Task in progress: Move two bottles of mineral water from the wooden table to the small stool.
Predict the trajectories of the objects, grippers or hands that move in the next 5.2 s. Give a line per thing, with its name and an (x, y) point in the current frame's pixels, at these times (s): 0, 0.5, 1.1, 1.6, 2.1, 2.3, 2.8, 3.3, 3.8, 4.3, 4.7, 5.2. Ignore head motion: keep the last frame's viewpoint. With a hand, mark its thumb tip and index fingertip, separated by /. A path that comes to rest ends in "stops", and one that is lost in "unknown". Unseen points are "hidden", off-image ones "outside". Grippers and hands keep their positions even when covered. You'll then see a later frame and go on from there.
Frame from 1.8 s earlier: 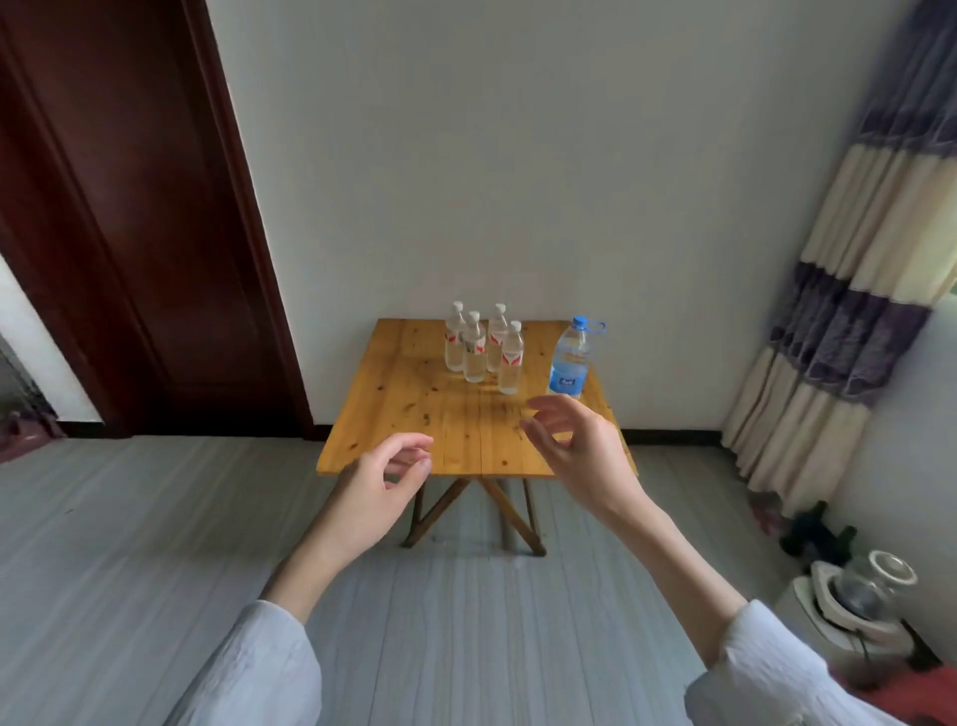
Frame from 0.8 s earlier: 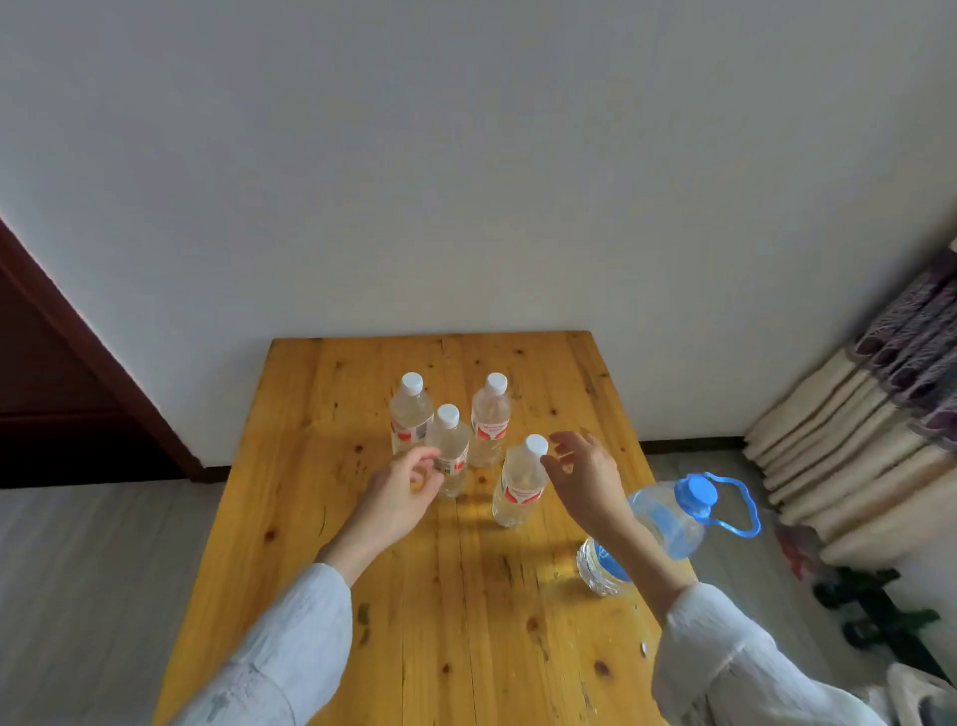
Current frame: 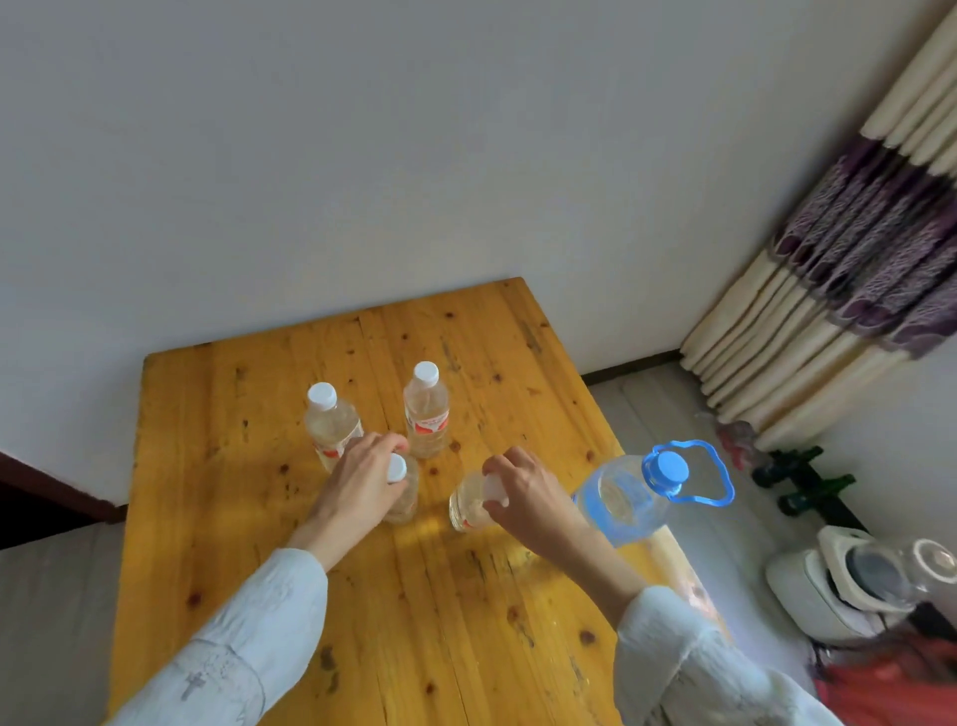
small clear water bottle with white cap and red label: (399, 491) outside hidden hidden hidden hidden hidden hidden hidden hidden hidden hidden
small clear water bottle with white cap and red label: (476, 501) outside hidden hidden hidden hidden hidden hidden hidden hidden hidden hidden
left hand: (404, 473)/(406, 442) outside unknown
right hand: (486, 492)/(481, 458) outside unknown

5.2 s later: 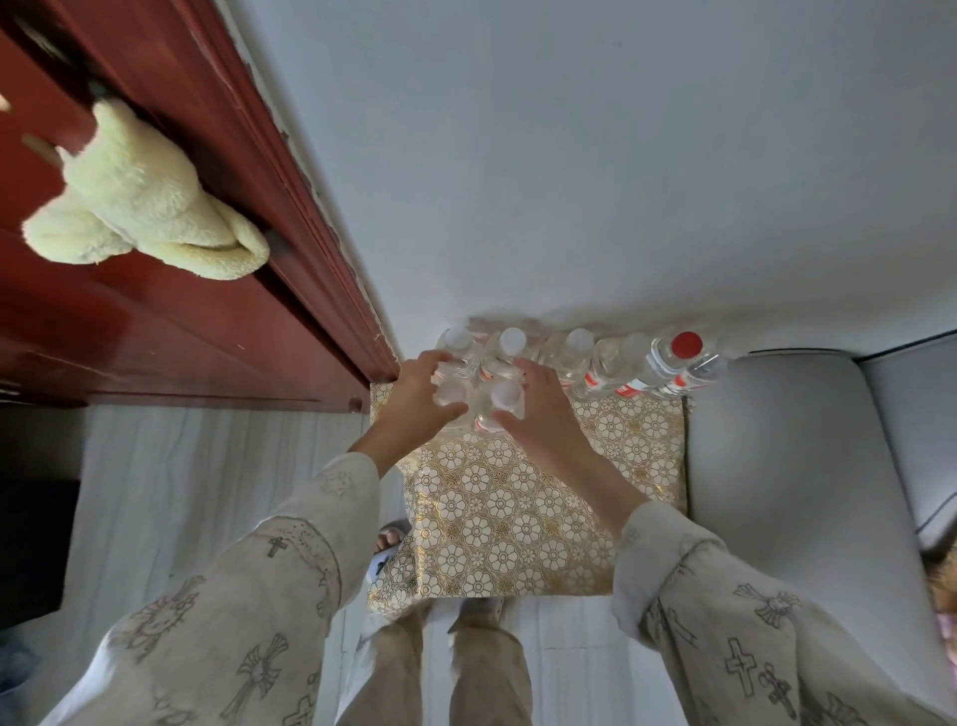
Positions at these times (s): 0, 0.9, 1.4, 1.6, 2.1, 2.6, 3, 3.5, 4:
left hand: (466, 405)/(451, 355) outside unknown
right hand: (491, 408)/(510, 356) outside unknown

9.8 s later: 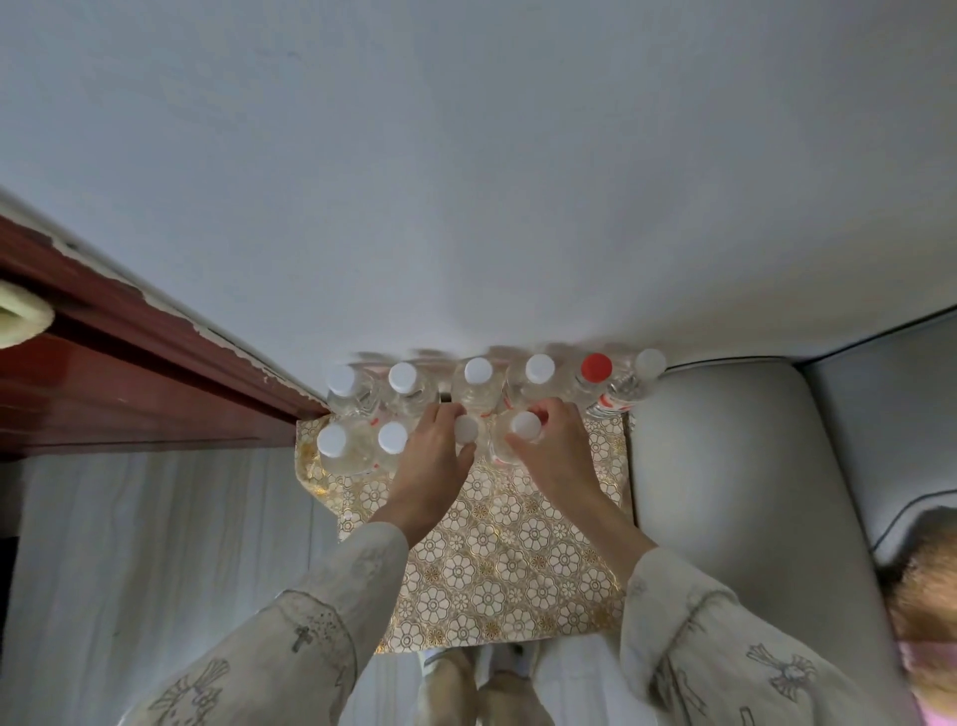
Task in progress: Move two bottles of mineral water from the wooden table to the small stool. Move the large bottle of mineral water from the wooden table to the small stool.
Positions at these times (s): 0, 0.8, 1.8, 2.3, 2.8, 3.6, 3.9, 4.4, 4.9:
small clear water bottle with white cap and red label: (516, 436) outside hidden hidden hidden hidden hidden hidden hidden
left hand: (472, 442)/(462, 408) outside unknown
right hand: (505, 432)/(524, 410) outside/(306, 724) unknown

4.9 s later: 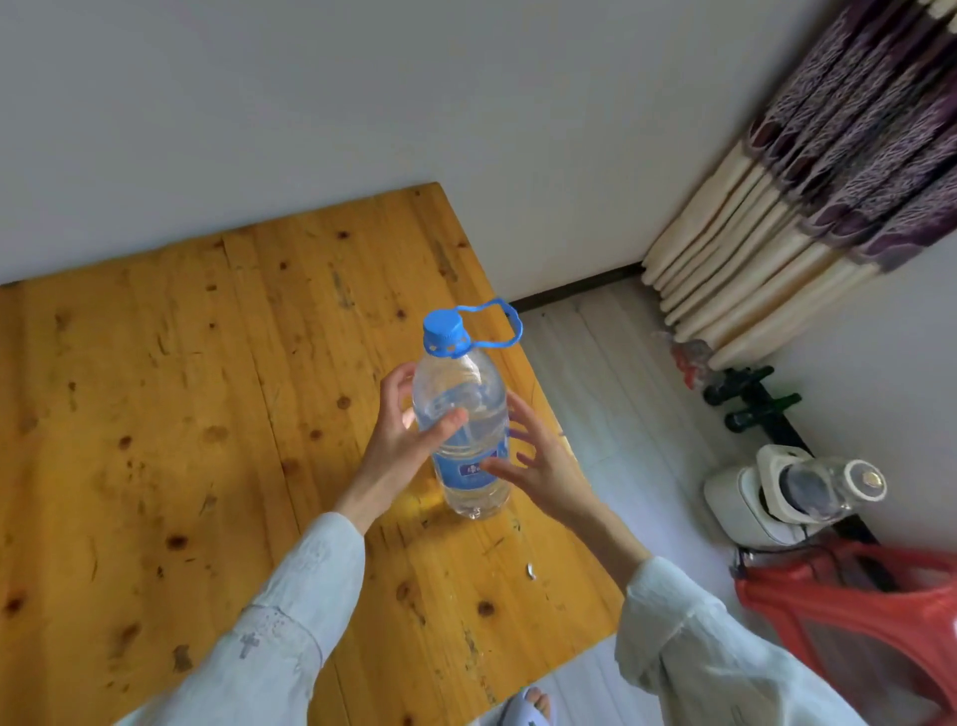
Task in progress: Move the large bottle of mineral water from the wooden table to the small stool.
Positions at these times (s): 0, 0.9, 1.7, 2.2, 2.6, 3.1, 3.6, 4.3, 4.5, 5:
large water bottle with blue cap, handle and label: (464, 422) (529, 427) hidden hidden hidden hidden hidden hidden hidden hidden
left hand: (464, 412)/(432, 362) (532, 393)/(518, 339) unknown
right hand: (476, 460)/(498, 391) (544, 443)/(556, 400) unknown

